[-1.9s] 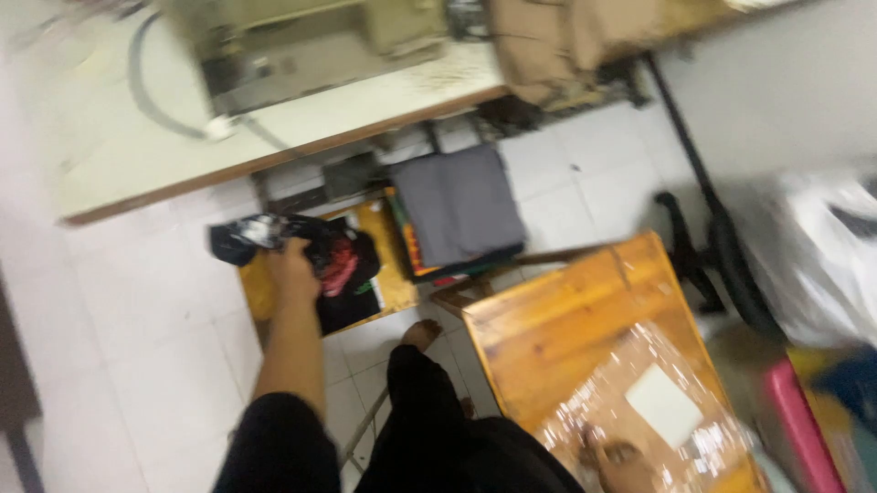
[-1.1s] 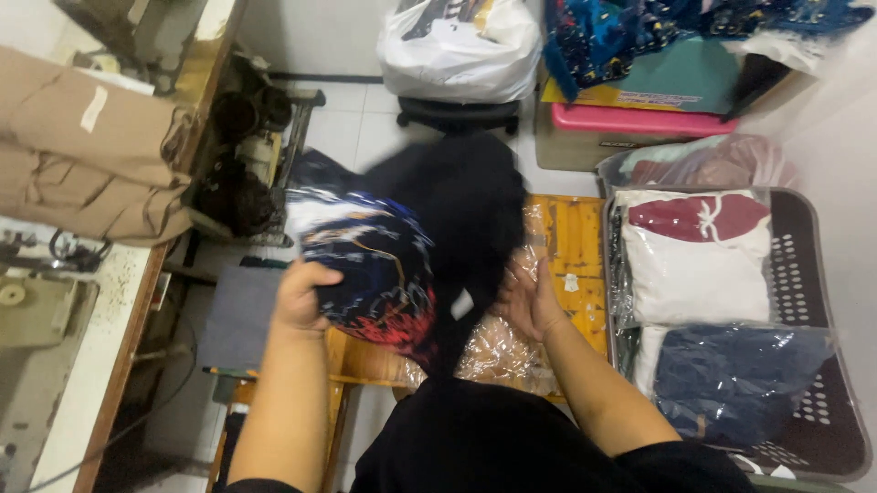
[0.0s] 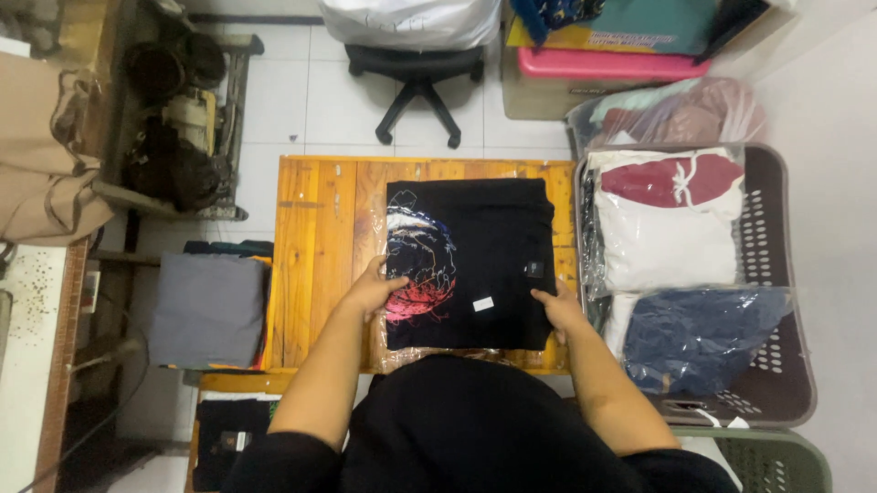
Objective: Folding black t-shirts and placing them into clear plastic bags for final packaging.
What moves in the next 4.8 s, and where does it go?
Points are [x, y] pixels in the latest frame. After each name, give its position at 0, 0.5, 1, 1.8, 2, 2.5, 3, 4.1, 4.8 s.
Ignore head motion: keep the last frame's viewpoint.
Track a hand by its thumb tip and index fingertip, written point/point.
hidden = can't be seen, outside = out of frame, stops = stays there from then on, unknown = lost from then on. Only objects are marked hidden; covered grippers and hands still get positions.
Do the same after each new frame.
black t-shirt with graphic print: [469, 264] [470, 261] [461, 250] [462, 250] [479, 251] [435, 255] [427, 265] stops
left hand: [401, 280]/[381, 258] [403, 301]/[395, 270] [515, 227]/[505, 234] [503, 258]/[496, 252] [484, 249]/[479, 245] [291, 245]/[289, 236] [325, 294]/[309, 252] [350, 310]/[334, 267] [338, 278]/[309, 244]
right hand: [531, 290]/[539, 277] [529, 291]/[542, 263] [489, 277]/[504, 243] [532, 274]/[522, 258] [537, 251]/[535, 258] [572, 248]/[574, 249] [499, 292]/[522, 259] [476, 318]/[501, 279] [508, 309]/[516, 298]

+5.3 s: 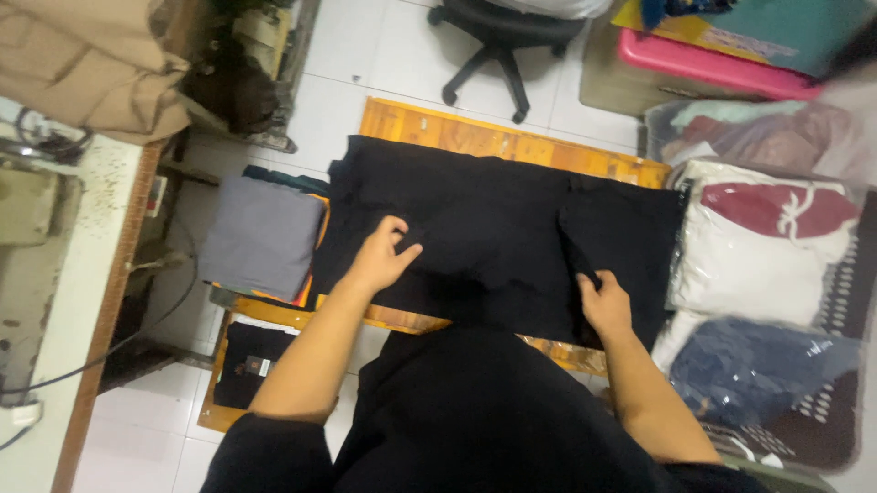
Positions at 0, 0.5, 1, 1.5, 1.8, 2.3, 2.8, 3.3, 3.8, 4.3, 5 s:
black t-shirt with graphic print: [496, 244] [511, 245] [580, 254] [566, 256] [559, 254] [565, 258] [583, 272] [568, 269] stops
left hand: [416, 249]/[405, 230] [416, 252]/[406, 239] [410, 240]/[404, 236] [400, 239]/[397, 235] [393, 237]/[391, 235] [383, 242]/[383, 237] [372, 266]/[369, 268] [407, 275]/[399, 281] [380, 169]/[351, 155] [353, 178]/[346, 180] [366, 197]/[358, 203]
right hand: [583, 277]/[593, 275] [712, 274]/[720, 273] [822, 324]/[832, 329] [732, 332]/[738, 364] [733, 328]/[724, 349] [783, 312]/[756, 325] [823, 359]/[811, 370] [737, 330]/[797, 330] [650, 222]/[647, 204] [563, 249]/[570, 231] [509, 293]/[519, 268]

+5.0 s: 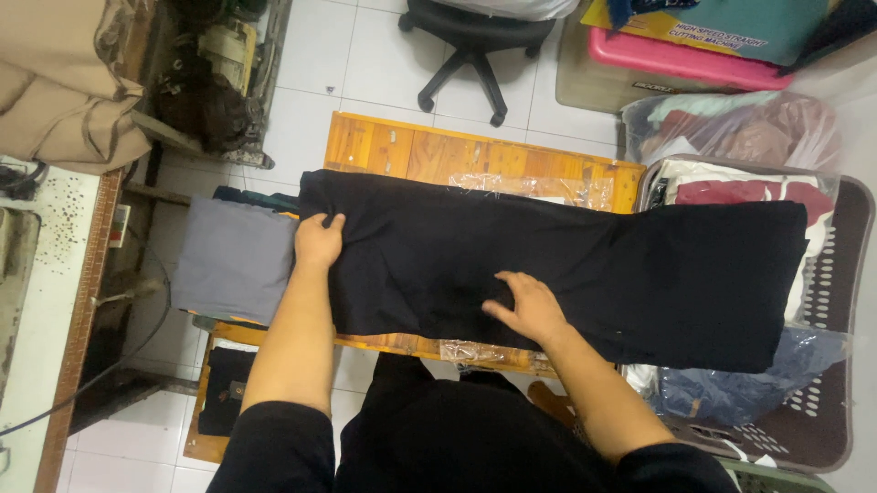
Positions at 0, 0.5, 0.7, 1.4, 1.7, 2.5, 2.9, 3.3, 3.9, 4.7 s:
black t-shirt with graphic print: [545, 274] [544, 271] [542, 269] [526, 272] [523, 256] [521, 255] [520, 253] [525, 257] [551, 268] [532, 269]
left hand: [336, 214]/[329, 220] [319, 222]/[310, 227] [340, 216]/[332, 188] [386, 192]/[384, 185] [346, 176]/[347, 173] [576, 321]/[582, 291] [584, 317]/[583, 315] [589, 320]/[593, 310] [608, 332]/[608, 327] [617, 261]/[621, 244]
right hand: [487, 304]/[496, 277] [485, 316]/[489, 295] [517, 251]/[516, 242] [615, 215]/[618, 205] [638, 218]/[644, 205] [698, 281]/[730, 275] [725, 294]/[735, 306] [712, 303]/[736, 314] [752, 340]/[775, 336] [718, 356]/[743, 351]

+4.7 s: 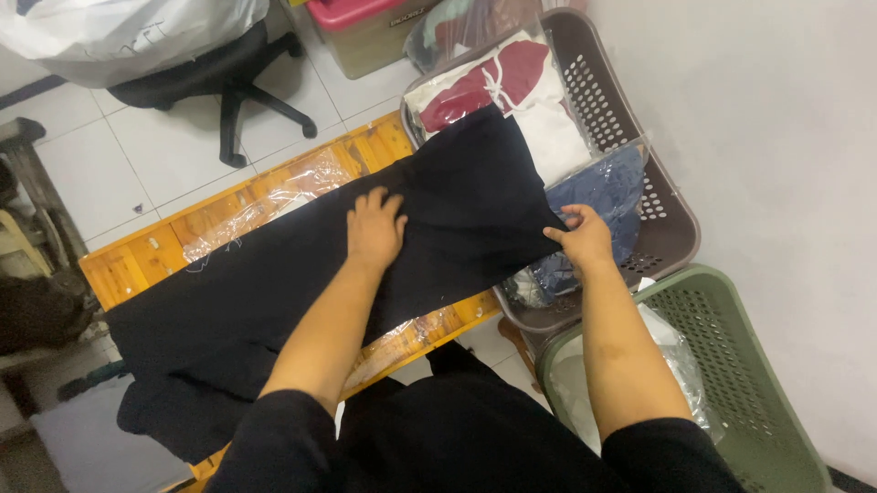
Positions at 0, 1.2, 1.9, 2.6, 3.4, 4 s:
black t-shirt with graphic print: [343, 274] [343, 267] [343, 268] [343, 269] [326, 279] [322, 275]
left hand: [402, 219]/[399, 200] [304, 313]/[307, 308] [278, 333]/[283, 323] [274, 342]/[281, 327] [243, 354]/[231, 353] [155, 423]/[123, 434]
right hand: [547, 232]/[566, 212] [529, 164]/[536, 152] [527, 140]/[532, 138] [546, 169]/[548, 165] [326, 298]/[312, 278] [280, 320]/[266, 308]

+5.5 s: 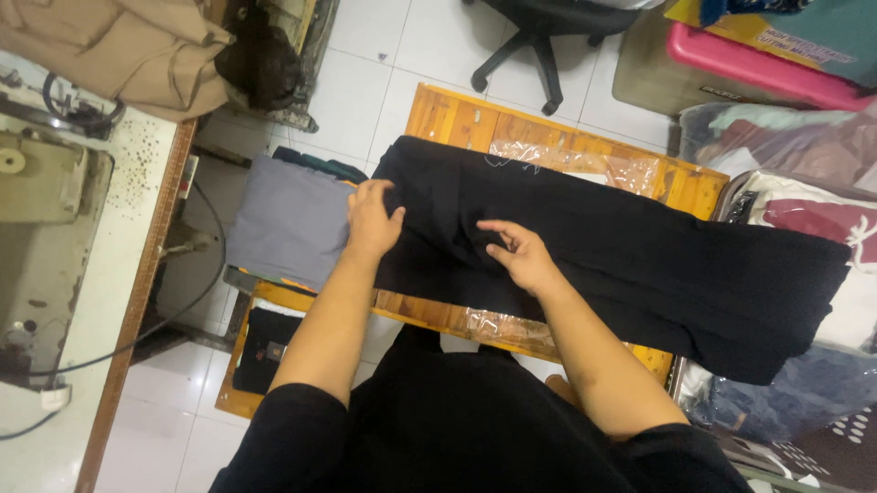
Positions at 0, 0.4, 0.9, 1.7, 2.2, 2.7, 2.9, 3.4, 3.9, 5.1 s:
black t-shirt with graphic print: [589, 257] [591, 254] [579, 258] [587, 256] [584, 257] [587, 256] [590, 257] [598, 253] [700, 292] [625, 271]
left hand: [401, 210]/[392, 187] [386, 223]/[384, 211] [370, 279]/[368, 266] [394, 204]/[372, 198] [354, 218]/[356, 216] [361, 236]/[356, 234] [366, 238]/[362, 233] [598, 286]/[605, 275] [834, 277]/outside [706, 250]/[714, 253]
right hand: [489, 250]/[482, 223] [497, 251]/[486, 225] [489, 294]/[499, 294] [505, 231]/[524, 218] [525, 234]/[528, 227] [519, 267]/[534, 256] [563, 258]/[568, 257] [774, 335]/[802, 335] [796, 347]/[812, 350] [703, 338]/[724, 310]

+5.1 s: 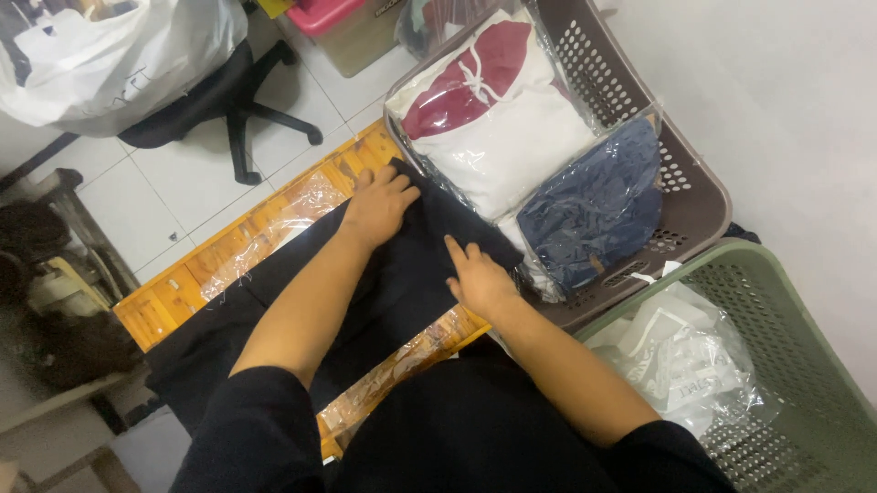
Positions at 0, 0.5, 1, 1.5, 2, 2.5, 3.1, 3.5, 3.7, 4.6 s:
black t-shirt with graphic print: [343, 301] [327, 294] [328, 292] [325, 307] [282, 329] [275, 337] [282, 332] [287, 321] [284, 324] [279, 337]
left hand: [398, 207]/[409, 199] [407, 168]/[394, 166] [403, 172]/[408, 150] [401, 195]/[421, 187] [316, 230]/[324, 215] [315, 253]/[298, 237] [307, 233]/[312, 244] [323, 211]/[324, 214] [327, 210]/[321, 213] [362, 359]/[345, 303]
right hand: [450, 281]/[450, 239] [479, 235]/[491, 220] [489, 248]/[498, 238] [460, 258]/[475, 235] [376, 322]/[371, 293] [379, 297]/[403, 269] [396, 289]/[415, 270] [411, 278]/[424, 276] [408, 282]/[422, 279] [388, 265]/[406, 249]

